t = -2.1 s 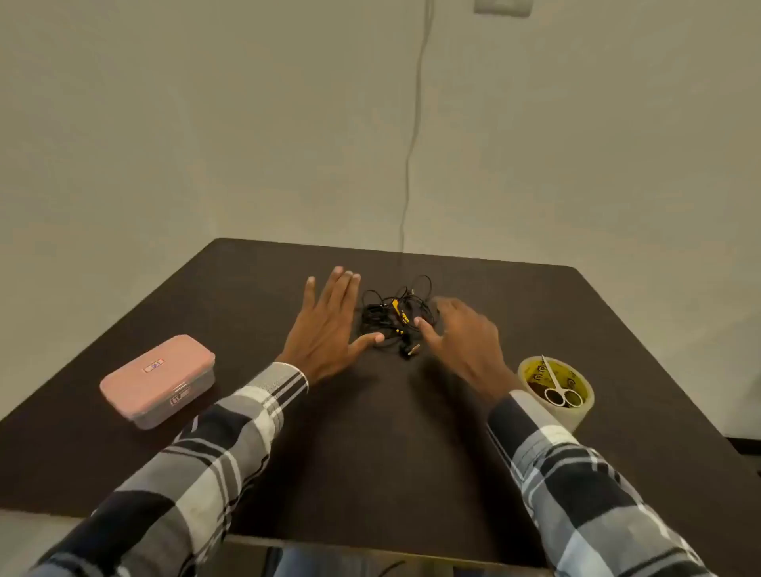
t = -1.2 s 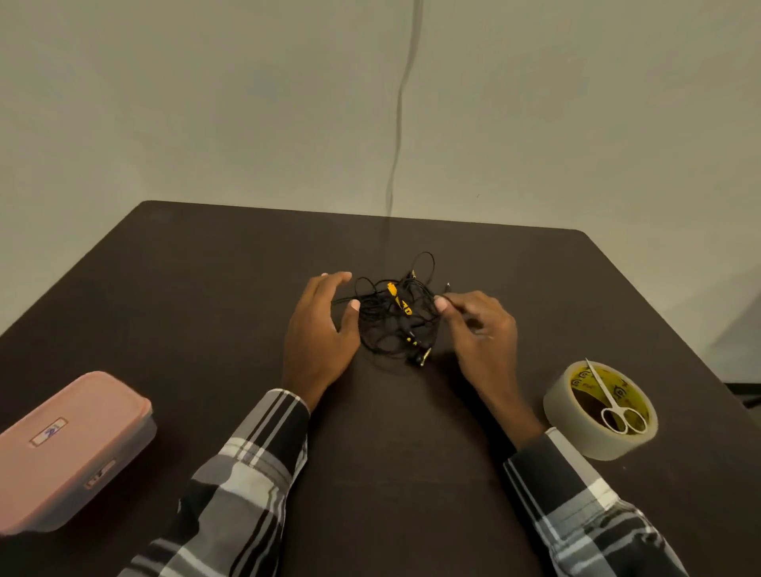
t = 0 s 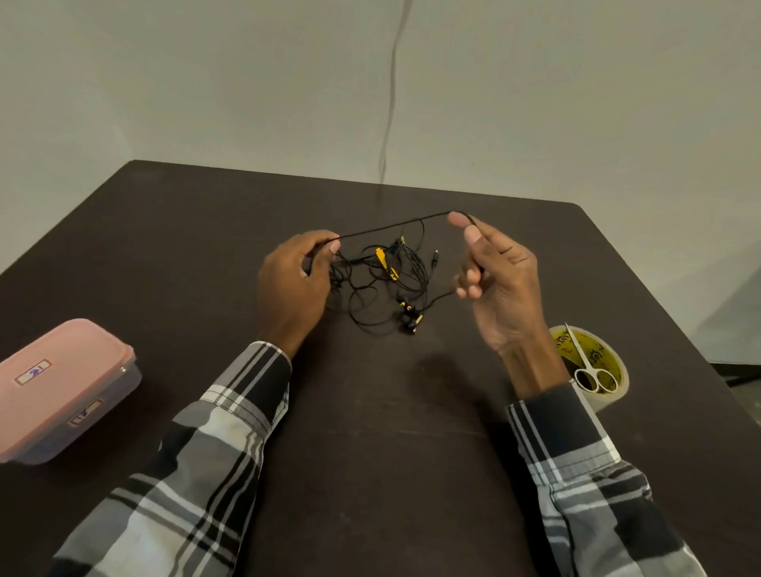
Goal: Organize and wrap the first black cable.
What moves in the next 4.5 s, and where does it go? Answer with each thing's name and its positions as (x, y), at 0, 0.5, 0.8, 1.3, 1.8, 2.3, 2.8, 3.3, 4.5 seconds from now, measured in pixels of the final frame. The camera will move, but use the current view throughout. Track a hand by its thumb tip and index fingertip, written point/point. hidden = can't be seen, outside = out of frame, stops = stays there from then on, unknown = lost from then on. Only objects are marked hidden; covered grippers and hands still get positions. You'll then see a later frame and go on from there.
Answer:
black earphone cable with yellow strap: (378, 269) (380, 270) (398, 282) (376, 277) (373, 272) (398, 277) (416, 248) (409, 200) (340, 258)
left hand: (332, 241)/(333, 234) (321, 285)/(325, 240) (372, 283)/(386, 256) (400, 312)/(395, 313) (397, 307)/(394, 302) (387, 298)/(390, 229) (421, 195)/(452, 225) (400, 203)/(402, 221) (438, 174)/(405, 198)
right hand: (465, 233)/(451, 219) (462, 245)/(451, 230) (453, 246)/(449, 238) (452, 276)/(444, 271) (414, 328)/(430, 322) (442, 283)/(442, 267) (474, 216)/(469, 193) (517, 157)/(518, 142) (441, 169)/(431, 179)

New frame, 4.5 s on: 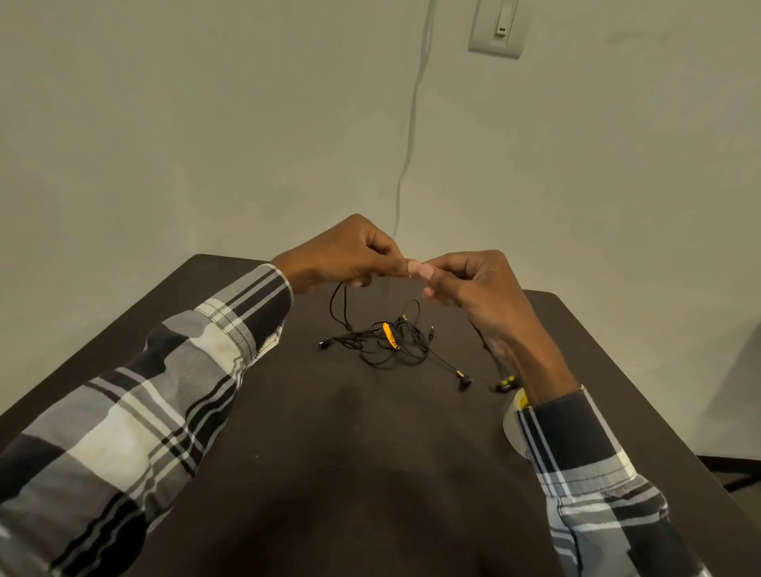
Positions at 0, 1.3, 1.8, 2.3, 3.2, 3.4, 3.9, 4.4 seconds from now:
black earphone cable with yellow strap: (357, 319) (381, 257) (405, 238) (412, 186) (421, 189) (441, 208) (411, 212) (402, 269)
left hand: (419, 269)/(400, 283) (378, 246)/(376, 254) (403, 224)/(401, 226) (401, 118)/(394, 125) (420, 155)/(412, 164) (439, 190)/(434, 198) (389, 221)/(382, 244) (393, 253)/(388, 271)
right hand: (421, 266)/(416, 271) (452, 317)/(445, 308) (412, 243)/(397, 247) (436, 278)/(421, 282) (441, 334)/(432, 313) (445, 227)/(444, 211) (481, 195)/(469, 200) (437, 244)/(427, 235)

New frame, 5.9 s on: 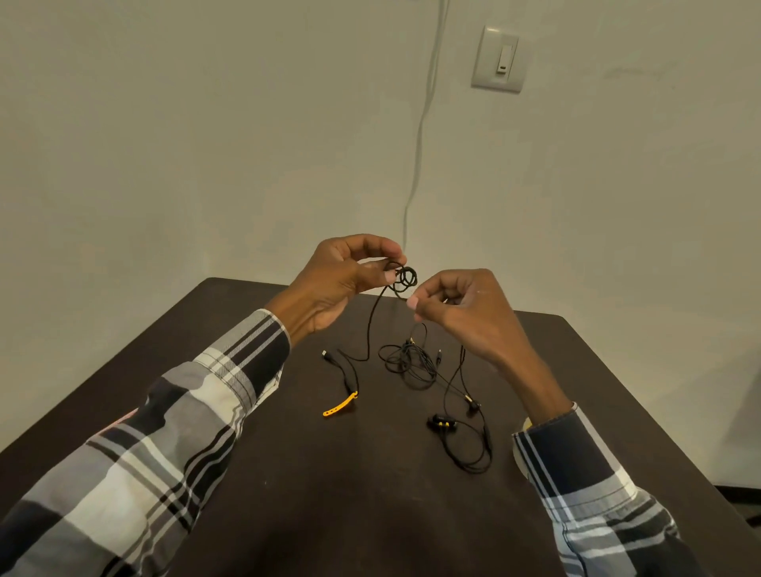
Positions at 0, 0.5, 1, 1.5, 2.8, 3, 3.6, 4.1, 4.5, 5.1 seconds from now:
black earphone cable with yellow strap: (403, 281) (423, 279) (432, 285) (422, 274) (436, 284) (430, 300) (427, 292) (419, 308) (420, 325) (407, 318)
left hand: (394, 280)/(397, 254) (412, 288)/(419, 266) (421, 291)/(434, 264) (414, 264)/(429, 264) (421, 283)/(431, 276) (428, 290)/(433, 283) (413, 293)/(415, 269) (404, 302)/(404, 282) (412, 303)/(414, 286) (391, 302)/(396, 291)
right hand: (409, 297)/(412, 304) (422, 294)/(420, 301) (433, 291)/(435, 298) (441, 286)/(443, 294) (454, 278)/(445, 279) (446, 280)/(439, 283) (442, 295)/(450, 283) (441, 298)/(442, 299) (431, 284)/(433, 306) (483, 283)/(481, 279)

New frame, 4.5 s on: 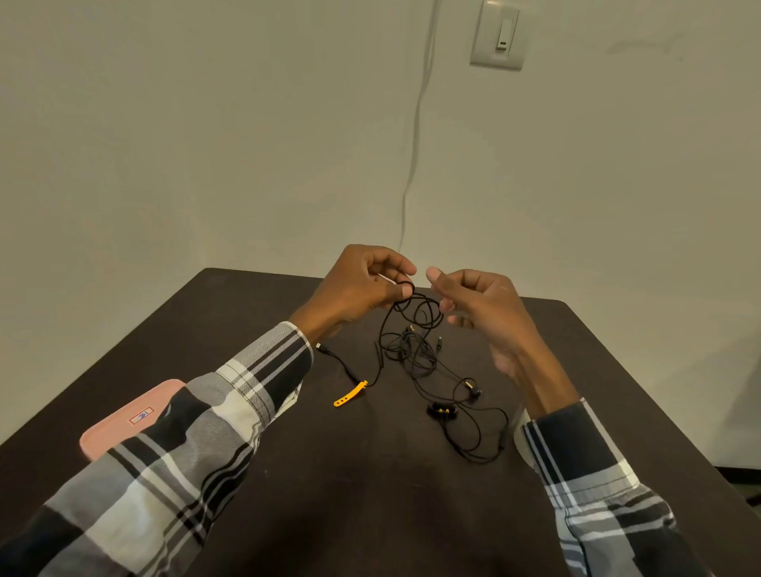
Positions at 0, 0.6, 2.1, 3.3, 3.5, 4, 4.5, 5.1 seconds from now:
black earphone cable with yellow strap: (419, 312) (405, 305) (398, 344) (407, 331) (398, 340) (396, 332) (410, 332) (414, 334)
left hand: (410, 289)/(412, 273) (389, 289)/(393, 278) (392, 311)/(401, 316) (389, 320)/(402, 318) (396, 318)/(404, 311) (392, 308)/(396, 297) (397, 308)/(409, 301) (416, 320)/(412, 319)
right hand: (428, 270)/(432, 293) (482, 268)/(481, 264) (463, 268)/(446, 256) (529, 252)/(520, 244) (450, 278)/(453, 269) (411, 313)/(404, 308) (427, 295)/(418, 301) (430, 297)/(424, 298)

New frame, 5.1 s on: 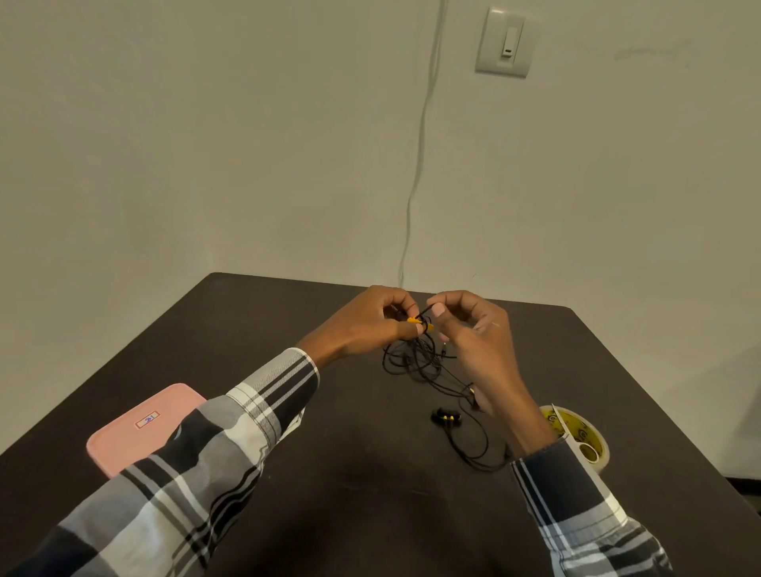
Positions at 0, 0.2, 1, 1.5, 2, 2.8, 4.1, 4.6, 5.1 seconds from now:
black earphone cable with yellow strap: (419, 340) (416, 335) (417, 333) (396, 345) (394, 341) (429, 270) (423, 260) (445, 248) (418, 305)
left hand: (420, 326)/(417, 325) (413, 324)/(417, 320) (381, 330)/(401, 314) (380, 302)/(388, 290) (398, 288)/(406, 277) (374, 296)/(374, 296) (395, 283)/(396, 286) (375, 291)/(375, 294) (360, 279)/(366, 286)
right hand: (435, 304)/(429, 304) (440, 306)/(434, 303) (450, 295)/(455, 287) (418, 405)/(417, 394) (388, 360)/(394, 367) (539, 230)/(526, 240) (461, 238)/(455, 244) (550, 197)/(541, 210) (491, 275)/(489, 284)

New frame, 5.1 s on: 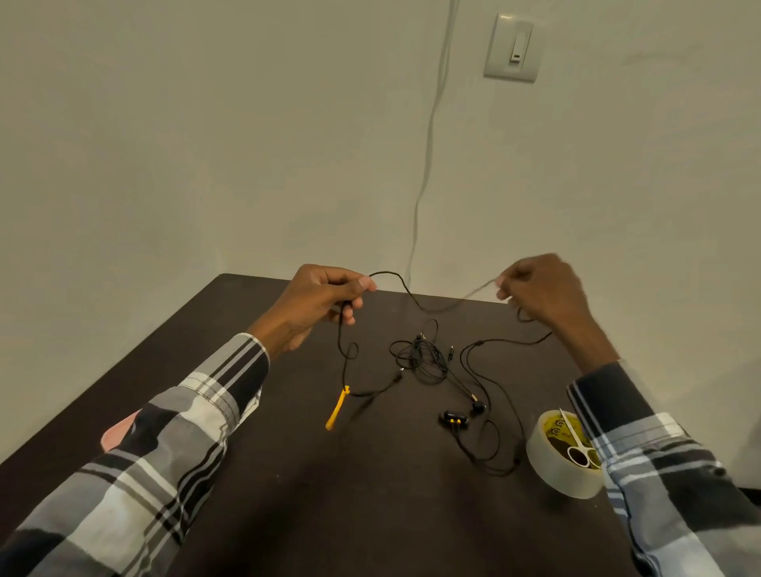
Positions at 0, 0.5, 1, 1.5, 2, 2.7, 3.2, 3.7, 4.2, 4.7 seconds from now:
black earphone cable with yellow strap: (426, 308) (433, 304) (442, 247) (469, 251) (398, 351) (432, 347) (439, 335) (429, 346) (424, 377) (420, 345)
left hand: (369, 282)/(375, 289) (406, 281)/(411, 286) (398, 280)/(404, 289) (380, 295)/(385, 301) (401, 296)/(401, 309) (421, 323)/(432, 348) (432, 329)/(442, 342) (428, 324)/(449, 330) (402, 263)/(443, 281) (409, 294)/(422, 284)
right hand: (499, 279)/(497, 288) (428, 271)/(418, 267) (486, 222)/(482, 227) (587, 205)/(576, 210) (418, 300)/(416, 288) (442, 277)/(437, 285) (465, 263)/(460, 272) (448, 286)/(442, 292) (413, 331)/(400, 339) (421, 336)/(408, 348)

